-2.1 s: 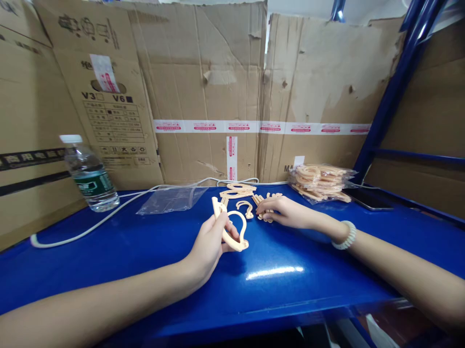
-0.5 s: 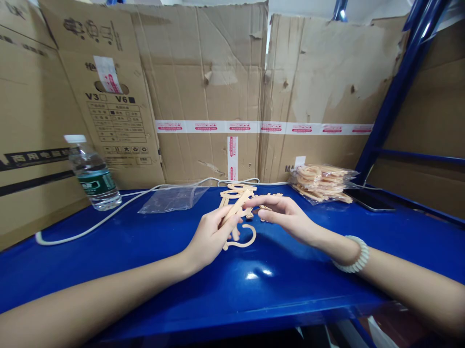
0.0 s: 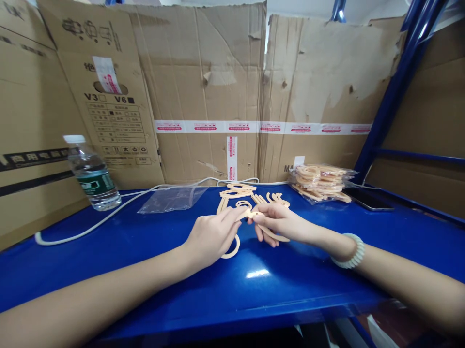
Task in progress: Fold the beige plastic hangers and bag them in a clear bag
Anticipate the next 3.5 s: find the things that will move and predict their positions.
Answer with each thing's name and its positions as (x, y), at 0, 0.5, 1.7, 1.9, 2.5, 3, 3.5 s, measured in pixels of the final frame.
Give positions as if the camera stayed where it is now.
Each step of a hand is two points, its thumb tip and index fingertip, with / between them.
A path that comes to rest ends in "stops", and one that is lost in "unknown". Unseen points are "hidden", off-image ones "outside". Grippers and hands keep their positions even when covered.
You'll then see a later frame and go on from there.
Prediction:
beige plastic folding hanger: (238, 218) (236, 227) (214, 237) (219, 235) (229, 227) (233, 233) (227, 242)
left hand: (238, 223)/(247, 211) (234, 225)/(233, 234) (233, 210)/(236, 218) (229, 210)/(234, 214) (232, 207)/(229, 200) (242, 242)/(241, 242) (233, 250)/(232, 257)
right hand: (251, 216)/(251, 224) (245, 225)/(250, 238) (277, 198)/(268, 202) (284, 200)/(272, 207) (248, 257)/(250, 247) (246, 251)/(248, 242) (241, 268)/(247, 258)

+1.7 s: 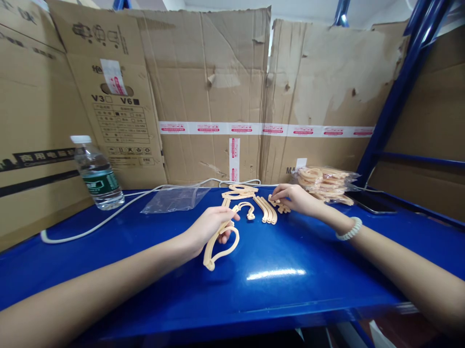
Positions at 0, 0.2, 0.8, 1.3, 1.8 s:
beige plastic folding hanger: (217, 238) (222, 235) (231, 228) (236, 234) (230, 242)
left hand: (236, 211)/(238, 219) (232, 211)/(237, 215) (235, 208)/(232, 201) (245, 243)/(243, 243) (236, 251)/(235, 257)
right hand: (279, 199)/(270, 204) (287, 202)/(274, 208) (251, 258)/(252, 248) (249, 252)/(251, 243) (244, 269)/(250, 259)

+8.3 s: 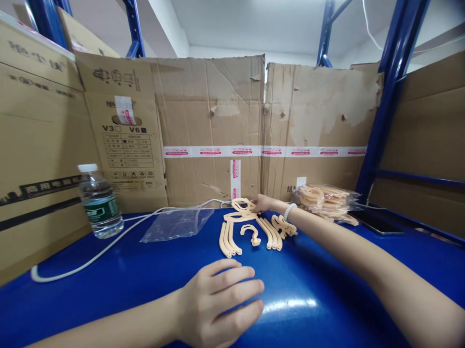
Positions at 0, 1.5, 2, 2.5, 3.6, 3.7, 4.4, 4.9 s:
beige plastic folding hanger: (244, 205) (237, 261) (237, 261) (248, 259) (247, 309) (246, 309) (229, 289) (231, 284)
left hand: (244, 319)/(263, 309) (238, 250)/(235, 257) (234, 245)/(236, 260) (247, 259)/(252, 269) (255, 277)/(251, 294) (255, 277)/(250, 295) (253, 259)/(257, 275) (244, 253)/(252, 255)
right hand: (249, 211)/(253, 212) (269, 247)/(271, 249) (269, 245)/(277, 250) (270, 252)/(279, 245) (270, 289)/(270, 294) (269, 287)/(272, 294) (283, 218)/(282, 222) (299, 223)/(289, 221)

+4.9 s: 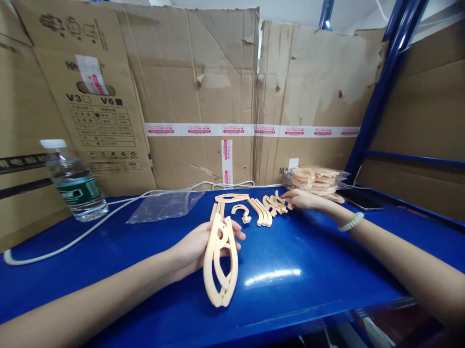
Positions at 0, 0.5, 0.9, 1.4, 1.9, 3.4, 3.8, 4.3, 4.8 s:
beige plastic folding hanger: (221, 259) (229, 255) (228, 250) (232, 239) (219, 245) (219, 243) (220, 241) (220, 240) (227, 238)
left hand: (232, 229)/(240, 230) (229, 230)/(240, 221) (223, 206)/(236, 223) (240, 236)/(238, 243) (235, 229)/(237, 244) (235, 229)/(230, 244) (233, 232)/(230, 237) (232, 238)/(230, 235) (239, 232)/(234, 235)
right hand: (288, 202)/(279, 201) (270, 201)/(262, 191) (248, 282)/(240, 276) (250, 254)/(247, 258) (257, 241)/(255, 246) (261, 213)/(252, 217) (258, 221)/(248, 216) (256, 224)/(254, 224) (257, 231)/(245, 210)

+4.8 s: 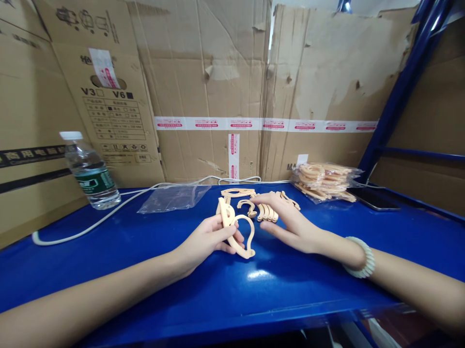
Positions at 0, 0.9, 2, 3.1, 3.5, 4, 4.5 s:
beige plastic folding hanger: (232, 230) (233, 220) (236, 217) (240, 242) (222, 253) (210, 248) (222, 246)
left hand: (244, 225)/(240, 228) (240, 224)/(244, 222) (233, 222)/(237, 217) (247, 245)/(232, 252) (242, 234)/(230, 242) (235, 214)/(234, 230) (230, 216)/(235, 222)
right hand: (263, 225)/(251, 203) (263, 253)/(251, 247) (261, 216)/(258, 220) (254, 246)/(264, 259) (259, 255)/(260, 265) (281, 191)/(273, 201) (292, 194)/(280, 198)

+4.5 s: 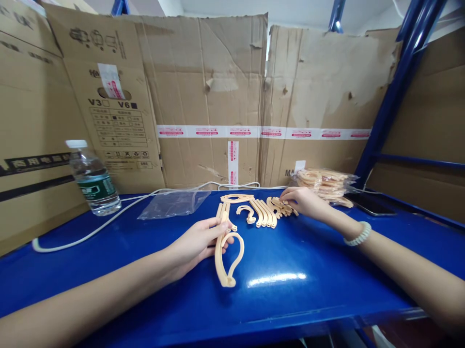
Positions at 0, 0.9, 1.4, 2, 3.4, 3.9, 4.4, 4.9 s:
beige plastic folding hanger: (222, 251) (224, 239) (225, 229) (221, 241) (213, 221) (215, 215) stops
left hand: (229, 221)/(234, 228) (224, 210)/(224, 216) (214, 207)/(204, 193) (237, 249)/(237, 249) (219, 232)/(222, 234) (225, 235)/(231, 228) (232, 255)/(240, 227) (228, 240)/(234, 216)
right hand: (290, 200)/(278, 204) (246, 261)/(245, 259) (254, 237)/(249, 248) (251, 241)/(248, 250) (249, 220)/(245, 218) (269, 198)/(264, 197) (289, 222)/(273, 214) (282, 211)/(273, 206)

